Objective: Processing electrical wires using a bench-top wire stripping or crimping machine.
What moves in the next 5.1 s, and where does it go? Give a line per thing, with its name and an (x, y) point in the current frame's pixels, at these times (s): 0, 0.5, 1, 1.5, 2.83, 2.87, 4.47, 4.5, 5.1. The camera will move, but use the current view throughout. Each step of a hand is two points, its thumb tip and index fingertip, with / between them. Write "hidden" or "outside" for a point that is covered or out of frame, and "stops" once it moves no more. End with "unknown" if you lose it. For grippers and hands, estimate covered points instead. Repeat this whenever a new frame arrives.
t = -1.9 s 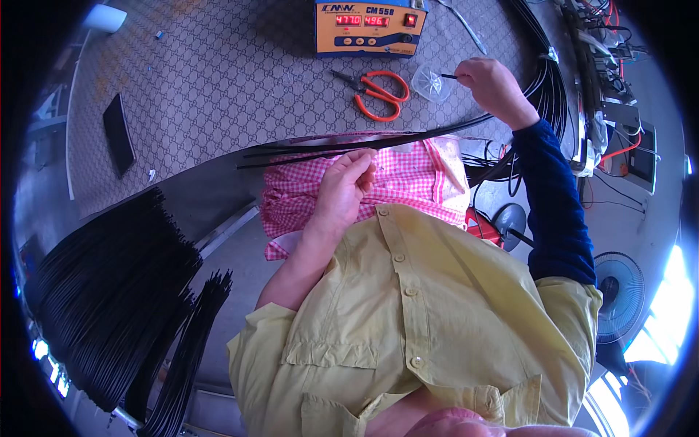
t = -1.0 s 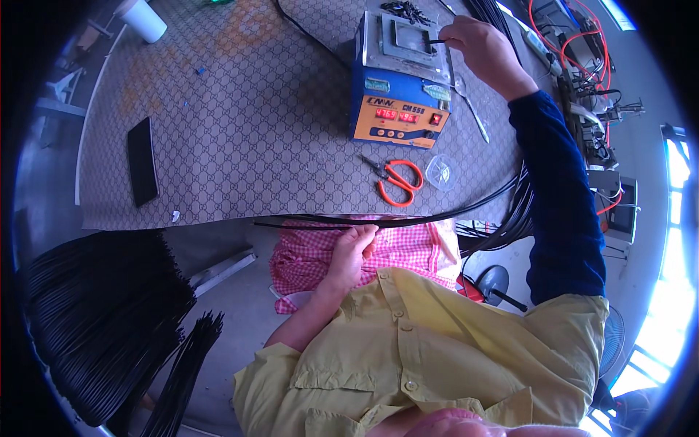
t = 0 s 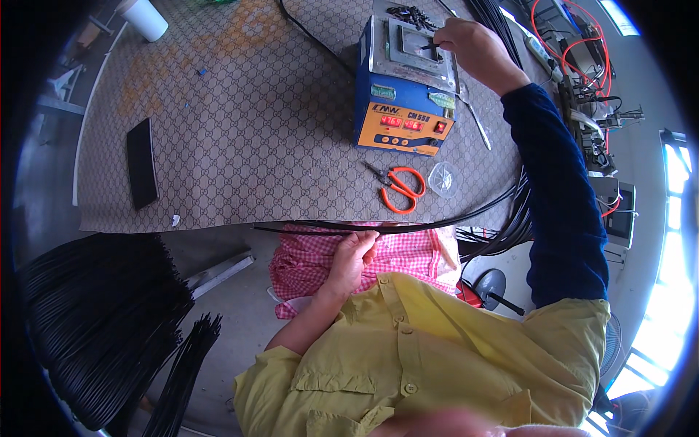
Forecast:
black cable with stripped end: (433, 46) (445, 45) (437, 46) (433, 49) (439, 54) (439, 54) (450, 55) (450, 56) (475, 162)
right hand: (443, 40)/(439, 39) (455, 43)/(451, 39) (447, 43)/(444, 40) (444, 46)/(441, 42) (448, 55)/(449, 53) unknown

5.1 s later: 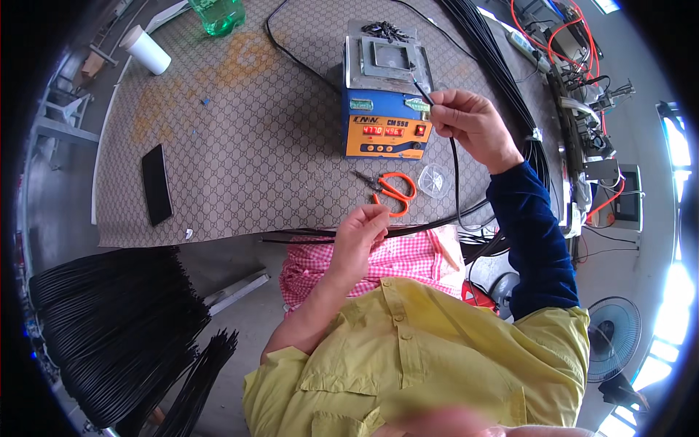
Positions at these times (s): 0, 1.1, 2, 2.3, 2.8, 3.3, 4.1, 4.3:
black cable with stripped end: (454, 158) hidden (449, 200) (442, 233) (419, 191) (410, 189) (462, 165) (462, 156)
left hand: (384, 216)/(387, 212) (383, 236)/(386, 233) (399, 199)/(400, 193) (409, 190)/(414, 182) (396, 183)/(406, 184) (386, 187)/(394, 183) (394, 195)/(396, 191) (395, 218)/(396, 214)

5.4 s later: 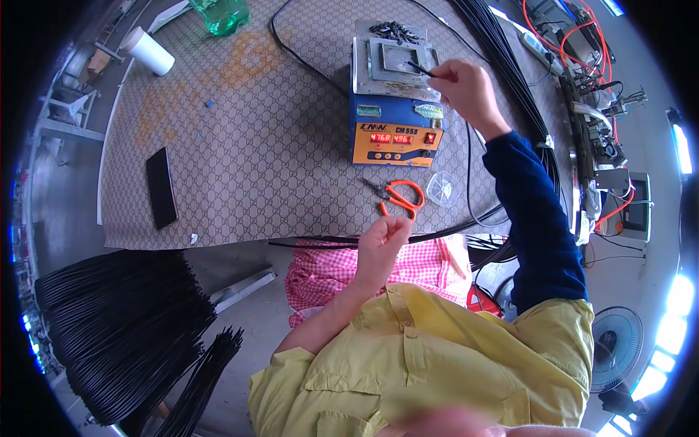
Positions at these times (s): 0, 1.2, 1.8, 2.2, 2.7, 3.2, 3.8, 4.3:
black cable with stripped end: (469, 158) (418, 240) (412, 193) (443, 97) (420, 57) (415, 61) (430, 66) (511, 147)
left hand: (405, 230)/(407, 226) (410, 193)/(410, 187) (416, 197)/(412, 190) (401, 215)/(399, 207) (393, 228)/(394, 221) (394, 229)/(395, 222) (397, 253)/(393, 246) (382, 241)/(388, 246)
right hand: (433, 82)/(435, 80) (413, 210)/(404, 206) (417, 216)/(416, 201) (461, 107)/(458, 95) (431, 51)/(429, 49) (425, 54)/(424, 54) (444, 67)/(440, 63) (525, 154)/(516, 148)

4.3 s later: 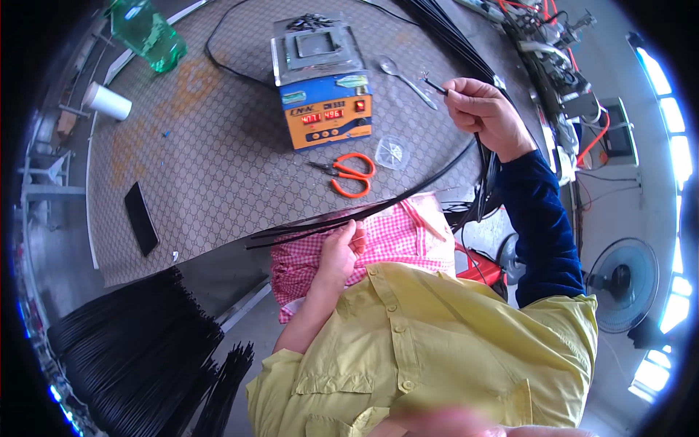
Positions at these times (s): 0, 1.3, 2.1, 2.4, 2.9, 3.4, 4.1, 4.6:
black cable with stripped end: (439, 90) (312, 255) hidden hidden hidden hidden hidden hidden
black cable with stripped end: hidden (468, 235) (365, 188) (403, 203) (412, 244) (425, 244) (409, 149) (411, 146)
left hand: (351, 221)/(358, 225) (329, 237)/(340, 231) (438, 249)/(427, 250) (370, 222)/(378, 211) (391, 220)/(390, 207) (387, 219)/(385, 206) (353, 234)/(352, 228) (354, 236)/(354, 231)
right hand: (455, 92)/(445, 89) (475, 237)/(475, 234) (379, 209)/(371, 197) (417, 208)/(403, 211) (404, 226)/(395, 224) (405, 212)/(398, 206) (419, 149)/(416, 147) (424, 143)/(419, 140)

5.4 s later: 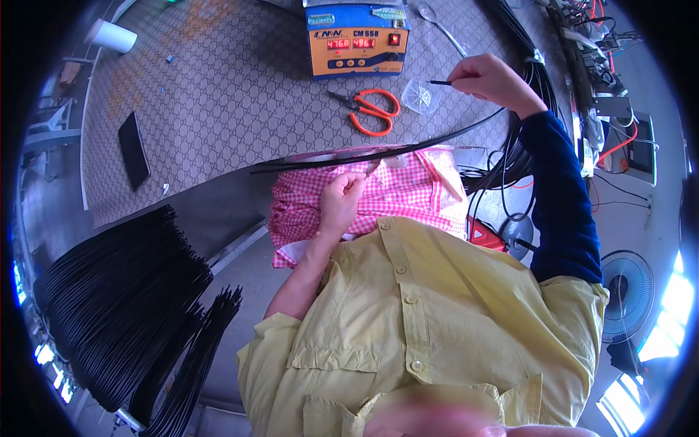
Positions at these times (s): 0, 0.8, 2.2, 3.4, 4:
black cable with stripped end: (443, 83) (483, 72) (473, 84) (472, 87) (485, 73)
right hand: (455, 80)/(454, 81) outside outside outside outside

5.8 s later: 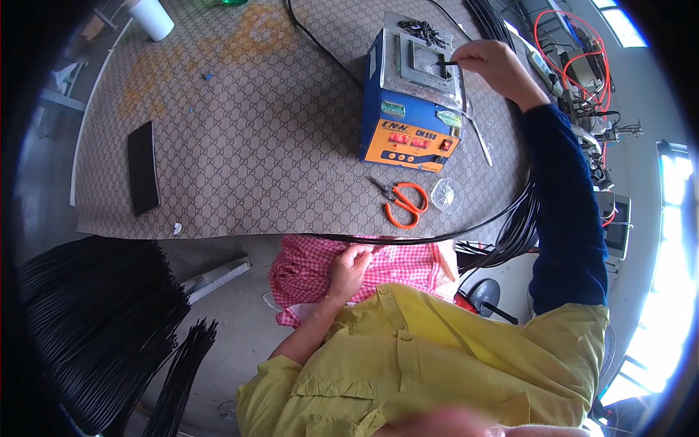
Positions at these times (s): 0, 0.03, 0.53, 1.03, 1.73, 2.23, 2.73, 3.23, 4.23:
black cable with stripped end: (451, 63) (452, 64) (463, 76) (512, 210) (474, 270) (470, 277) (464, 275) (465, 270) (475, 212)
left hand: (369, 254)/(371, 250) (369, 254)/(371, 250) (369, 257)/(370, 251) (374, 260)/(375, 256) (455, 212)/(467, 216) (447, 211)/(460, 220) (449, 217)/(459, 223) (445, 216)/(454, 218) (399, 220)/(402, 216)
right hand: (460, 59)/(454, 54) (463, 59)/(456, 54) (475, 78)/(466, 70) (493, 139)/(483, 131) (478, 224)/(473, 214) (472, 236)/(465, 226) (465, 236)/(463, 225) (462, 231)/(463, 221) (474, 158)/(474, 149)

